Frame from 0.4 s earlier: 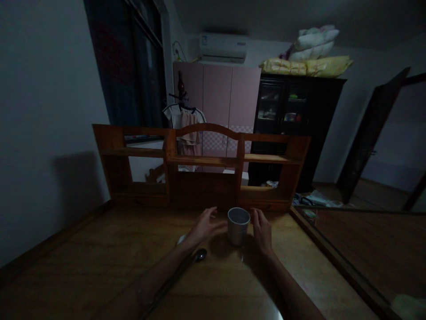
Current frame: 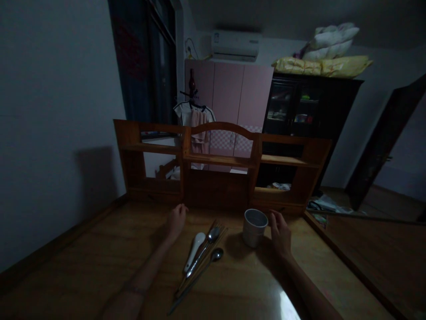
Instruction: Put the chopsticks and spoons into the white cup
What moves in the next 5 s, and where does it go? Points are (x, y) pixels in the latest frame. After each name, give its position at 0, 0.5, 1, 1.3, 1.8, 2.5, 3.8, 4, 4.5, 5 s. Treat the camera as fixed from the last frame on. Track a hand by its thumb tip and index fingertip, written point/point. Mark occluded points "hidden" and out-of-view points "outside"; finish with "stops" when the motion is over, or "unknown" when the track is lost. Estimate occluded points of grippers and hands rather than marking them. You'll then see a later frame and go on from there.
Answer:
white ceramic spoon: (195, 250) (195, 250) (195, 250) (195, 250) (188, 261) (195, 251) stops
short metal spoon: (202, 251) (202, 251) (202, 251) (202, 251) (199, 256) (191, 246) (184, 251) stops
metal fork: hidden hidden hidden hidden hidden (190, 245) (182, 253) stops
left hand: (184, 207)/(188, 212) (185, 213)/(187, 218) (207, 225)/(204, 226) (214, 238)/(208, 234) (215, 241)/(212, 237) (203, 224)/(201, 231) (201, 221)/(201, 221) (201, 221)/(201, 221) (201, 222)/(202, 222) (201, 225)/(199, 226)

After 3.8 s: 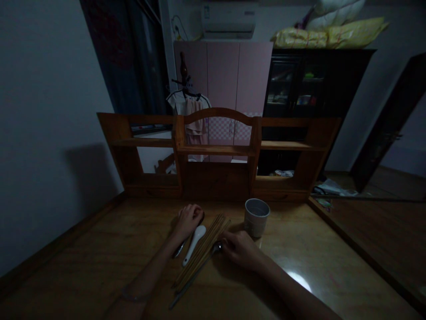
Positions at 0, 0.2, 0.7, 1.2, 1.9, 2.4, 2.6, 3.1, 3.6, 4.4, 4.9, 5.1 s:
short metal spoon: (184, 243) (184, 243) (184, 243) (184, 242) (205, 233) (198, 236) (197, 237) (190, 241) (187, 243) hidden hidden hidden
pair of wooden chopsticks: (201, 249) (201, 249) (201, 249) (201, 249) (201, 249) (201, 249) (201, 249) (201, 249) (201, 249) (216, 227) (218, 225) (218, 221)
left hand: (201, 212)/(201, 212) (200, 213)/(201, 212) (201, 214)/(202, 213) (201, 216)/(199, 217) (200, 216)/(203, 212) (199, 217)/(204, 214) (200, 218)/(204, 215) (199, 218)/(204, 213) (200, 214)/(204, 212) (220, 235)/(219, 232) (223, 236)/(218, 235) unknown
right hand: (226, 245)/(221, 243) (225, 245)/(222, 244) (222, 251)/(214, 243) (220, 256)/(215, 247) (220, 249)/(218, 249) (221, 249)/(219, 247) (221, 249)/(218, 245) (222, 248)/(218, 245) (224, 242)/(219, 236) (234, 237)/(231, 239) stops

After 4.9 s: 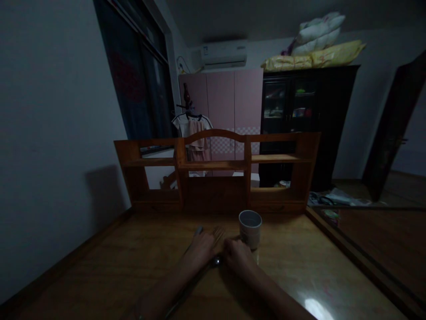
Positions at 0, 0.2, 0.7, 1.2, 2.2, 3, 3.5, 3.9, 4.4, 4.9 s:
pair of wooden chopsticks: (216, 238) (215, 234) (210, 216) (232, 245) (200, 228) (207, 242) (182, 227) (181, 254) (220, 226) (227, 223)
wooden chopstick: hidden hidden hidden (234, 248) (234, 248) (225, 253) (209, 251) (199, 250) stops
right hand: (230, 251)/(228, 253) (230, 252)/(228, 253) (227, 240)/(221, 233) (230, 222)/(228, 223) (244, 210)/(245, 214) (223, 235)/(224, 232) unknown

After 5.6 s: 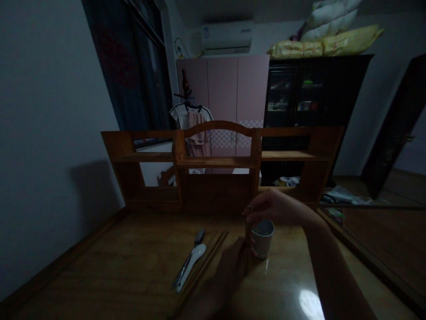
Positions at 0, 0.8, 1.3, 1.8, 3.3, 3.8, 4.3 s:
pair of wooden chopsticks: (248, 242) (249, 239) (247, 242) (253, 246) (260, 255) stops
left hand: (249, 245)/(256, 247) (252, 249)/(255, 247) (251, 246)/(254, 250) (256, 253)/(261, 251) unknown

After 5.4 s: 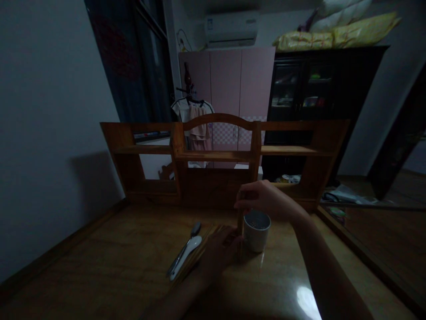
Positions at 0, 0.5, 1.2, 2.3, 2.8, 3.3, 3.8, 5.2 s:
pair of wooden chopsticks: (240, 227) (240, 226) (240, 225) (240, 225) (235, 222) (290, 176) (265, 202) (255, 204)
left hand: (241, 237)/(241, 233) (244, 238)/(245, 237) (245, 241)/(245, 233) (246, 244)/(247, 239) (245, 241)/(246, 239) (230, 227)/(240, 223) (248, 249)/(255, 229) (248, 247)/(255, 231)
right hand: (236, 205)/(240, 206) (237, 206)/(239, 207) (236, 207)/(239, 207) (237, 209)/(238, 209) (233, 214)/(235, 215) (302, 168)/(297, 167) (266, 194)/(267, 196) (253, 200)/(254, 201)

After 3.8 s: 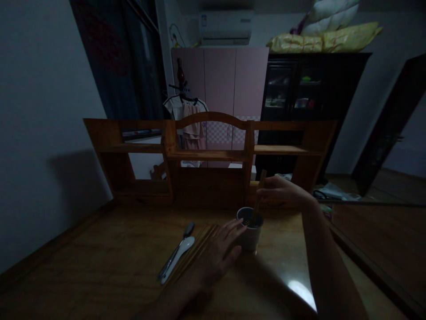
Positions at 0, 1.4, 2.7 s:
pair of wooden chopsticks: (258, 201) (248, 203) (248, 202)
left hand: (241, 248)/(248, 228) (241, 247)/(248, 230) (215, 230)/(207, 232)
right hand: (259, 193)/(260, 195) (246, 199)/(248, 200) (265, 172)/(264, 179)

